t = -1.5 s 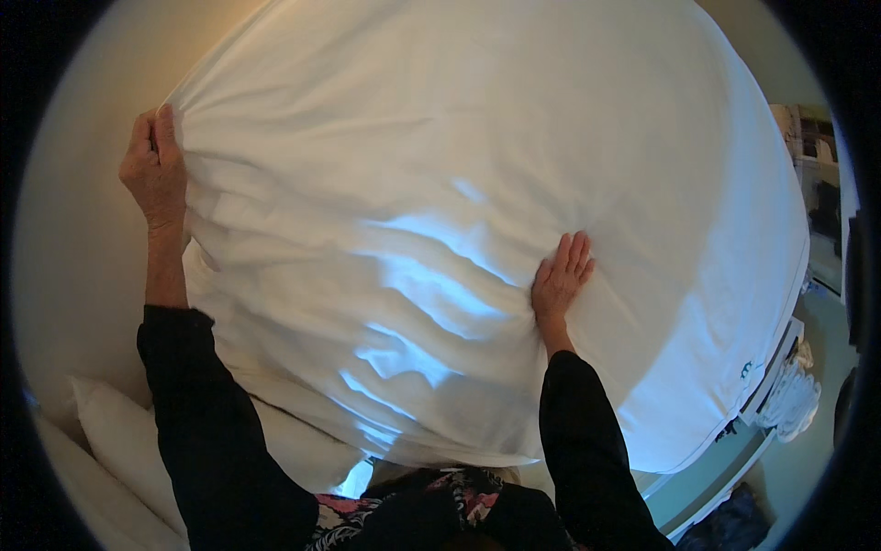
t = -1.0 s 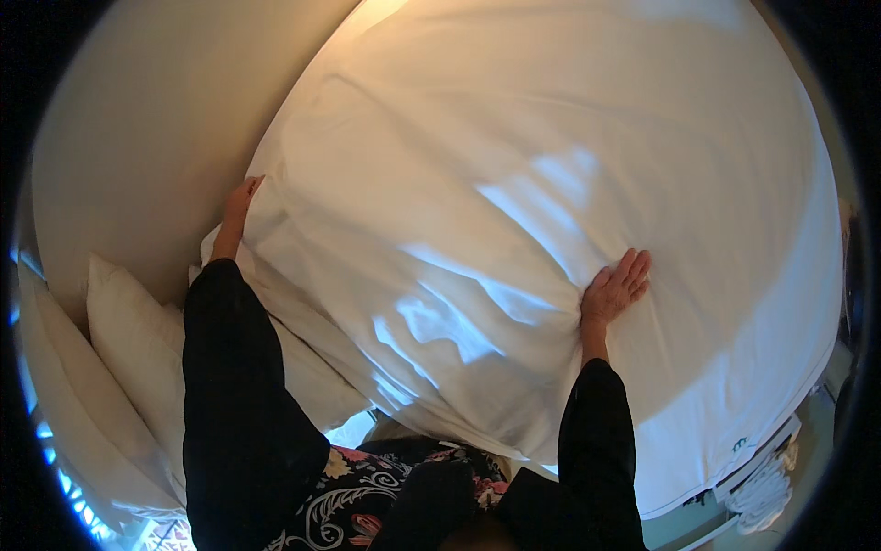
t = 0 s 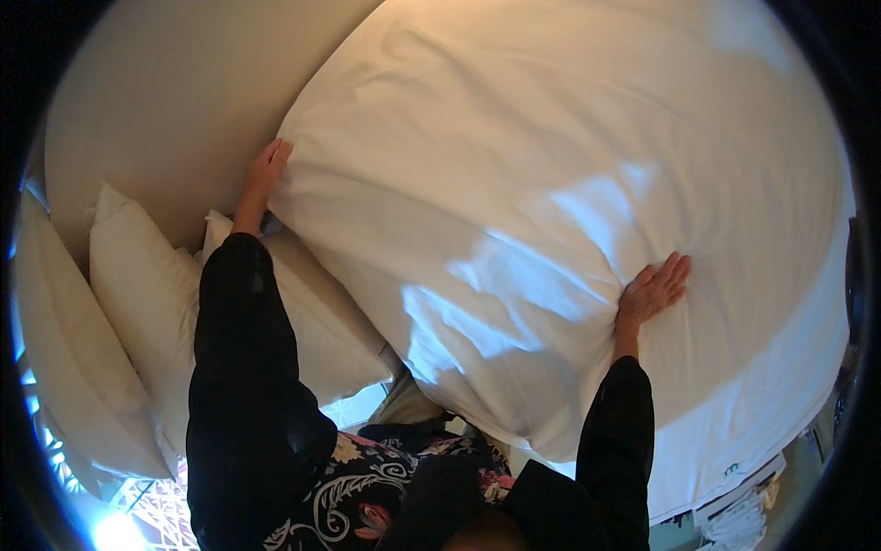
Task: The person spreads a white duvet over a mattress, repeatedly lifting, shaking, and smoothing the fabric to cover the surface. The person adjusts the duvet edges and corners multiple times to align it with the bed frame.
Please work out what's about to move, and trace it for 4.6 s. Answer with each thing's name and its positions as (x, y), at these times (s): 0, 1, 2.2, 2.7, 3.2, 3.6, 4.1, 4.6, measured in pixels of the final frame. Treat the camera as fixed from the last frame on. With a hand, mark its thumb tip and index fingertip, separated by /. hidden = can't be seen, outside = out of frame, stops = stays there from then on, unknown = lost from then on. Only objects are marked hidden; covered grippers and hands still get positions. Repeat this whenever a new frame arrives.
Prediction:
white duvet with blue stripe and logo: (633, 193) (660, 171) (716, 346) stops
left hand: (283, 145)/(277, 143) (361, 50)/(344, 56) (420, 208)/(411, 184) (473, 262)/(465, 232) (490, 261)/(480, 249) (562, 379)/(560, 370) (605, 444)/(597, 439) (621, 467)/(612, 465)
right hand: (655, 266)/(679, 254) (654, 265)/(679, 253) (553, 339)/(577, 322) (475, 447)/(477, 442) (454, 455)/(456, 452) (451, 469)/(452, 465) (441, 482)/(438, 475) (478, 508)/(475, 503)

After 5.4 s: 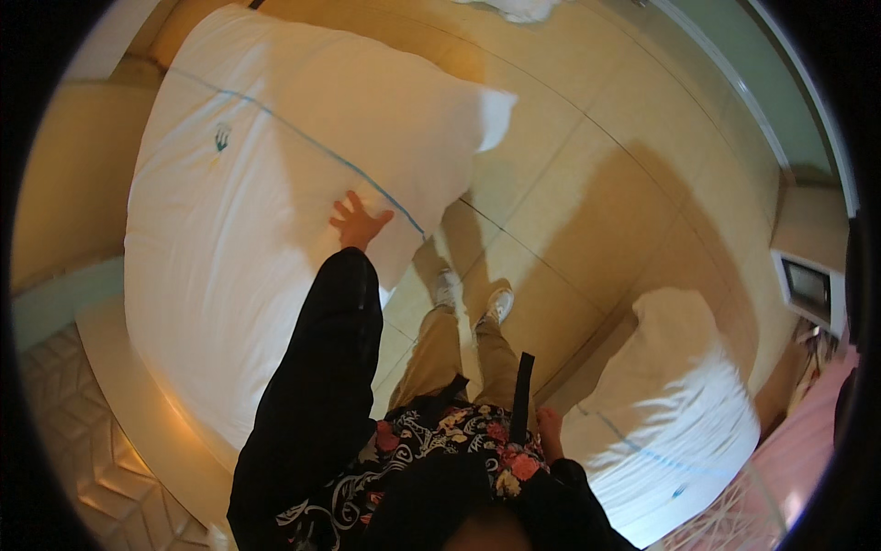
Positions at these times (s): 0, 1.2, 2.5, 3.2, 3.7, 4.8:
white duvet with blue stripe and logo: (255, 186) (255, 186) (310, 103) (312, 171) (340, 171) (346, 128)
left hand: (384, 219)/(341, 200) (337, 143)/(314, 145) (328, 149)/(307, 149) (418, 120)/(387, 118) (546, 147)/(573, 124) (586, 186)/(580, 181)
right hand: (539, 408)/(535, 411) (542, 162)/(545, 170) (510, 113)/(506, 121) (539, 82)/(534, 83) (532, 62)/(529, 75) (515, 72)/(513, 87)

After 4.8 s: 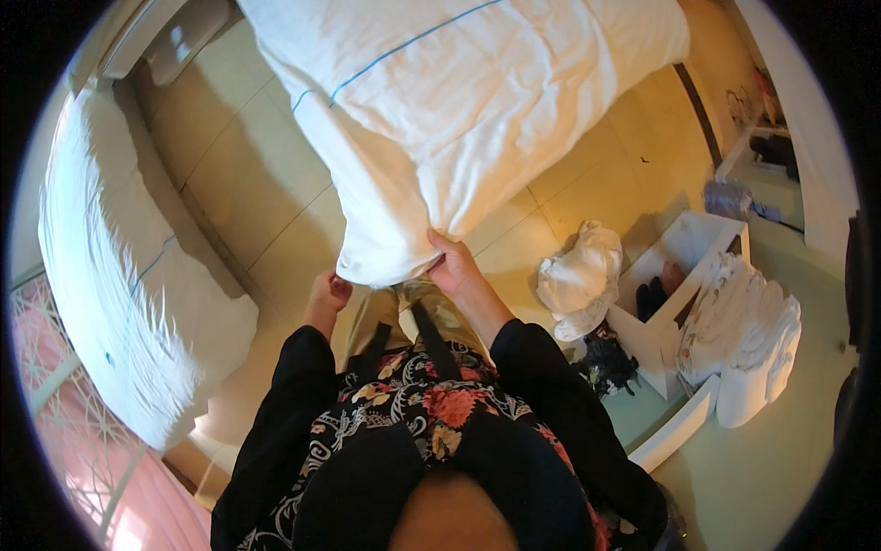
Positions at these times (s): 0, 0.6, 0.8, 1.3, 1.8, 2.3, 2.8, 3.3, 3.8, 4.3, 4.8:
white duvet with blue stripe and logo: (434, 62) (450, 72) (454, 60) (493, 58) (488, 64) (453, 121) (491, 57) (503, 32) (537, 10) (547, 9) (529, 7)
left hand: (336, 267)/(343, 263) (470, 230)/(458, 213) (497, 254)/(498, 253) (421, 204)/(415, 188) (397, 227)/(387, 211) (409, 305)/(405, 288) (355, 274)/(387, 248) (360, 271)/(361, 256) (348, 305)/(348, 285) (348, 317)/(351, 298) (376, 320)/(368, 304)
right hand: (433, 230)/(425, 225) (437, 209)/(429, 197) (411, 197)/(404, 188) (377, 179)/(379, 171) (418, 196)/(414, 191) (438, 240)/(429, 234) (433, 246)/(432, 228) (448, 229)/(442, 214) (520, 179)/(480, 168) (525, 148)/(494, 136) (554, 142)/(533, 128)

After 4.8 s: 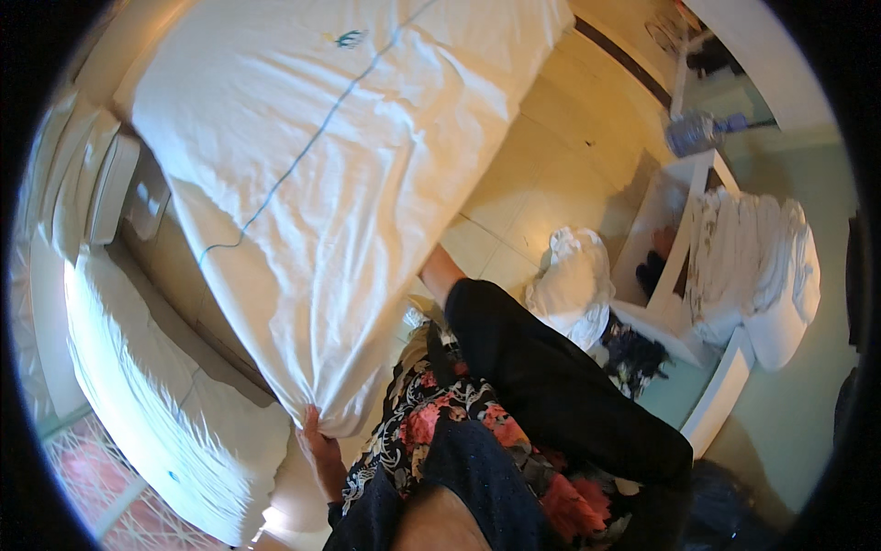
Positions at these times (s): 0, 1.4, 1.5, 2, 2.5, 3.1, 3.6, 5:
white duvet with blue stripe and logo: (324, 117) (325, 126) (319, 123) (360, 69) (407, 33) (420, 17) (412, 12) (422, 18)
left hand: (320, 412)/(314, 401) (335, 412)/(339, 403) (337, 407)/(343, 400) (393, 305)/(425, 303) (389, 224)/(392, 215) (395, 253)/(404, 248) (395, 283)/(400, 282) (403, 257)/(401, 255)
right hand: (425, 206)/(406, 202) (467, 209)/(467, 207) (458, 210)/(456, 208) (420, 194)/(410, 197) (438, 173)/(425, 178) (526, 36)/(511, 36) (561, 8)/(540, 7) (583, 22)/(575, 25)

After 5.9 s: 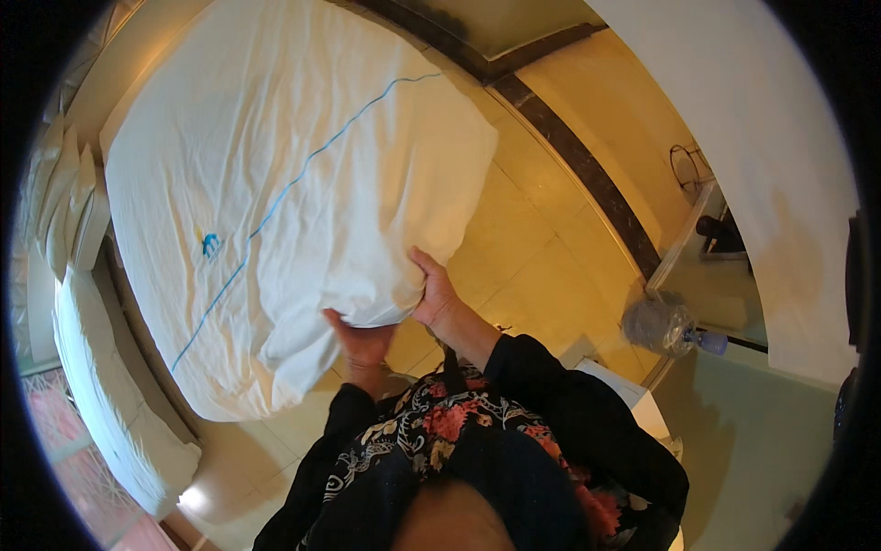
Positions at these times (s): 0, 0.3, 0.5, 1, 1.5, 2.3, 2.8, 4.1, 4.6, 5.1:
white duvet with blue stripe and logo: (282, 200) (307, 171) (298, 173) (324, 157) (330, 159) (292, 164) (296, 143) (295, 163) (301, 160) (316, 157)
left hand: (330, 310)/(368, 283) (340, 315)/(360, 297) (349, 328)/(369, 311) (327, 329)/(337, 308) (286, 272)/(294, 259) (353, 242)/(358, 214) (395, 247)/(384, 234) (339, 277)/(340, 261) (385, 344)/(383, 333) (378, 325)/(381, 299)
right hand: (412, 249)/(389, 246) (452, 209)/(421, 205) (485, 184)/(452, 179) (490, 143)/(463, 144) (478, 118)/(478, 119) (518, 133)/(490, 140) (531, 119)/(505, 125) (551, 147)/(531, 152) (551, 166)/(538, 172) (557, 178)/(544, 180)

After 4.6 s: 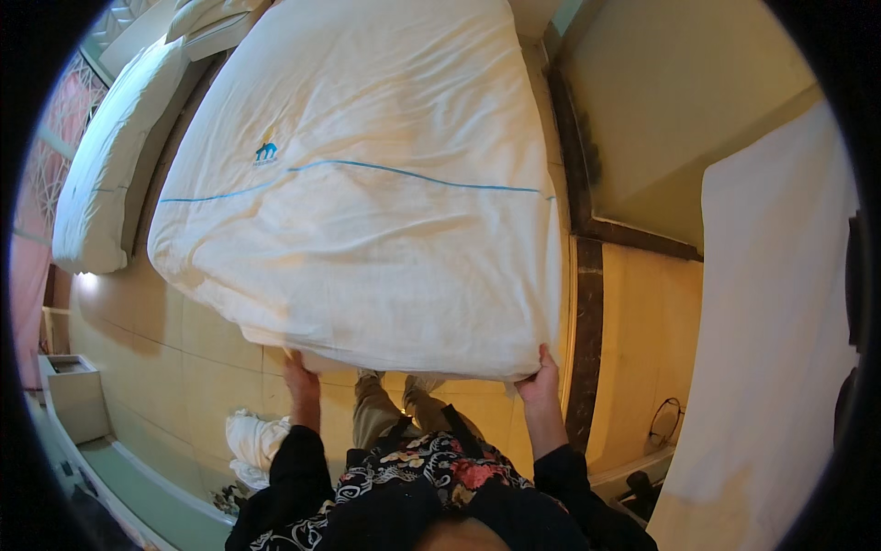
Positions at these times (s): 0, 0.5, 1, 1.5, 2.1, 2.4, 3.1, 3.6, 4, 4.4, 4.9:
white duvet with blue stripe and logo: (365, 165) (378, 174) (371, 170) (413, 165) (377, 172) (394, 183) (383, 200) (315, 200) (293, 197) (261, 196) (277, 196)
left hand: (298, 352)/(305, 343) (307, 334)/(327, 319) (296, 335)/(313, 327) (297, 333)/(315, 323) (312, 340)/(327, 337) (311, 342)/(324, 340) (307, 343)/(320, 341) (330, 345)/(348, 343) (268, 316)/(288, 305) (161, 305)/(174, 287) (152, 311)/(159, 303)
right hand: (539, 346)/(526, 340) (536, 357)/(526, 350) (520, 356)/(506, 347) (568, 294)/(556, 277) (529, 356)/(528, 357) (549, 360)/(544, 355) (552, 362)/(543, 355) (391, 361)/(364, 362) (409, 356)/(400, 350) (423, 350)/(415, 346) (461, 319)/(459, 313)

